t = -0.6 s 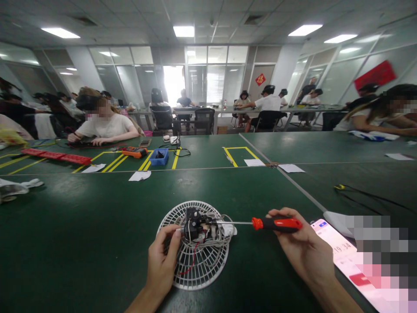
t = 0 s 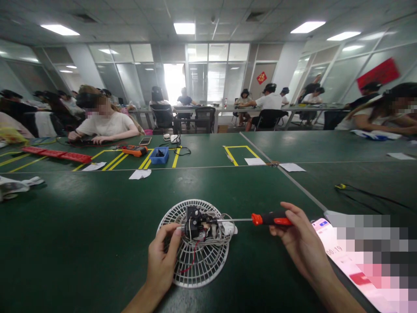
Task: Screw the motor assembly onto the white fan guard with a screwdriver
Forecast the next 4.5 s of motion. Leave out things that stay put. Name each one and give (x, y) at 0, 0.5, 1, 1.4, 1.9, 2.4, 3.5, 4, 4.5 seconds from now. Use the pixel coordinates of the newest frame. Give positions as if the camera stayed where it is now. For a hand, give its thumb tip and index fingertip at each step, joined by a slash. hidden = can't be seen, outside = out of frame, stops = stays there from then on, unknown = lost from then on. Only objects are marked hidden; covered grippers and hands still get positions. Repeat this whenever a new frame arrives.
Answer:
red and black screwdriver: (261, 219) (260, 217) (259, 217) (258, 218) (258, 218) (260, 220) (260, 220) (275, 238) (262, 231)
left hand: (179, 230)/(181, 229) (179, 229)/(180, 229) (179, 230)/(180, 228) (179, 230)/(180, 228) (179, 231)/(180, 228) (179, 230)/(181, 228) (180, 229)/(181, 227) (180, 228)/(181, 226) (190, 222)/(184, 212)
right hand: (283, 209)/(280, 204) (288, 210)/(280, 204) (281, 209)/(275, 205) (275, 210)/(273, 205) (270, 217)/(270, 207) (269, 213)/(272, 207) (274, 209)/(276, 215) (276, 207)/(272, 211) (251, 219)/(252, 208)

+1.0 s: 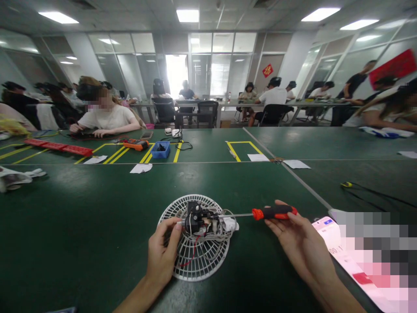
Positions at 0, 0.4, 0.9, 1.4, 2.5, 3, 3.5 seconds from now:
red and black screwdriver: (261, 214) (261, 214) (261, 215) (263, 216) (262, 216) (278, 236) (264, 228)
left hand: (180, 225)/(181, 223) (180, 225)/(181, 223) (179, 225)/(181, 223) (179, 225)/(182, 223) (181, 224)/(182, 222) (181, 223)/(182, 221) (191, 217)/(185, 207)
right hand: (286, 206)/(279, 202) (279, 208)/(277, 202) (273, 214)/(274, 204) (273, 210)/(275, 204) (278, 207)/(279, 212) (280, 204)/(276, 208) (253, 215)/(254, 205)

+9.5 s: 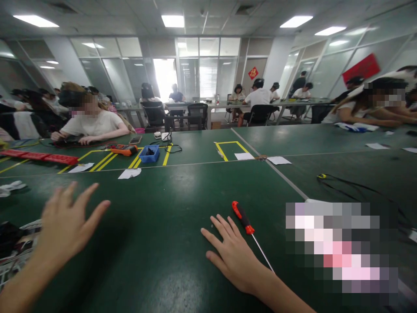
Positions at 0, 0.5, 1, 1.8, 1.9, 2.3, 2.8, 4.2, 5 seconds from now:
white fan guard with motor assembly: (14, 248) (60, 237) (89, 230) (177, 222) (179, 221) (183, 220) (193, 218) (196, 215) (196, 215)
small screw: hidden hidden hidden hidden hidden hidden hidden (204, 255) (195, 259)
right hand: (209, 251)/(201, 231) (207, 240)/(199, 233) (188, 275)/(191, 289) (215, 228)/(211, 229) (215, 228)/(211, 230) (218, 229)/(215, 234) (222, 229)/(222, 236) (212, 254)/(205, 258) (212, 257)/(203, 259)

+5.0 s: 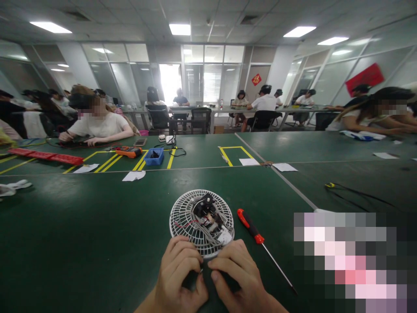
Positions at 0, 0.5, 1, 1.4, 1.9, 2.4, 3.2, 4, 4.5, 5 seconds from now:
left hand: (199, 268)/(202, 277) (193, 260)/(195, 266) (206, 267)/(215, 270) (207, 267)/(215, 269) (207, 268)/(216, 269) (218, 282)/(222, 275) (210, 270)/(216, 268) (207, 269)/(213, 268) (207, 268)/(214, 271) (200, 255)/(204, 260)
right hand: (219, 269)/(210, 271) (247, 218)/(244, 216) (246, 234)/(243, 238) (234, 277)/(236, 274) (234, 260)/(237, 264) (229, 284)/(235, 285) (211, 267)/(218, 273) (208, 269)/(215, 273) (205, 270)/(214, 271) (246, 224)/(250, 227)

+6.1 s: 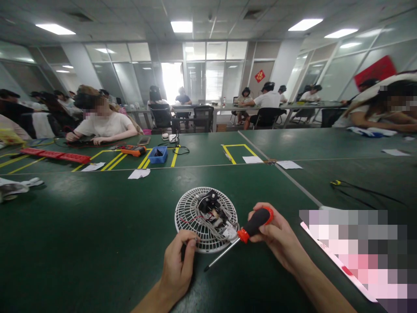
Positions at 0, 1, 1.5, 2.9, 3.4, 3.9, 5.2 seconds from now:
red and black screwdriver: (245, 233) (245, 222) (245, 222) (245, 223) (237, 223) (226, 234) (251, 221)
small screw: hidden (199, 239) (199, 237) (199, 236) (192, 222) (183, 219) hidden
left hand: (191, 240)/(197, 241) (190, 240)/(193, 238) (192, 241)/(195, 238) (193, 239)/(197, 238) (189, 225)/(189, 222) (181, 218)/(181, 215) (192, 200)/(188, 195)
right hand: (256, 226)/(254, 209) (265, 212)/(260, 208) (266, 213)/(260, 208) (267, 213)/(266, 209) (251, 226)/(252, 215) (238, 248)/(237, 235) (255, 218)/(256, 232)

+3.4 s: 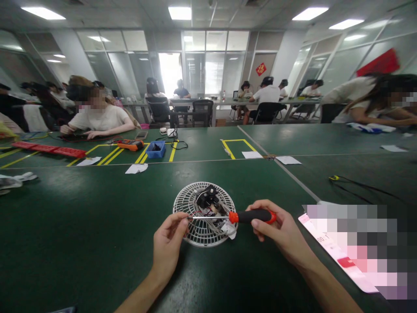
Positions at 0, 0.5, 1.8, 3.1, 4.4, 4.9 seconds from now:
white fan guard with motor assembly: (205, 213) (205, 213) (206, 213) (195, 225) (190, 228) (189, 228)
red and black screwdriver: (236, 217) (224, 228) (250, 216) (263, 228) (255, 231) (255, 231)
small screw: (190, 217) (181, 214) hidden hidden hidden hidden
left hand: (187, 220)/(187, 217) (179, 213)/(180, 210) (191, 195)/(186, 190) (189, 220)/(184, 198) (187, 222)/(181, 208) (186, 223)/(181, 206)
right hand: (250, 220)/(250, 210) (237, 242)/(235, 229) (254, 213)/(254, 226) (265, 222)/(271, 237) (255, 225)/(259, 239) (255, 244)/(260, 232)

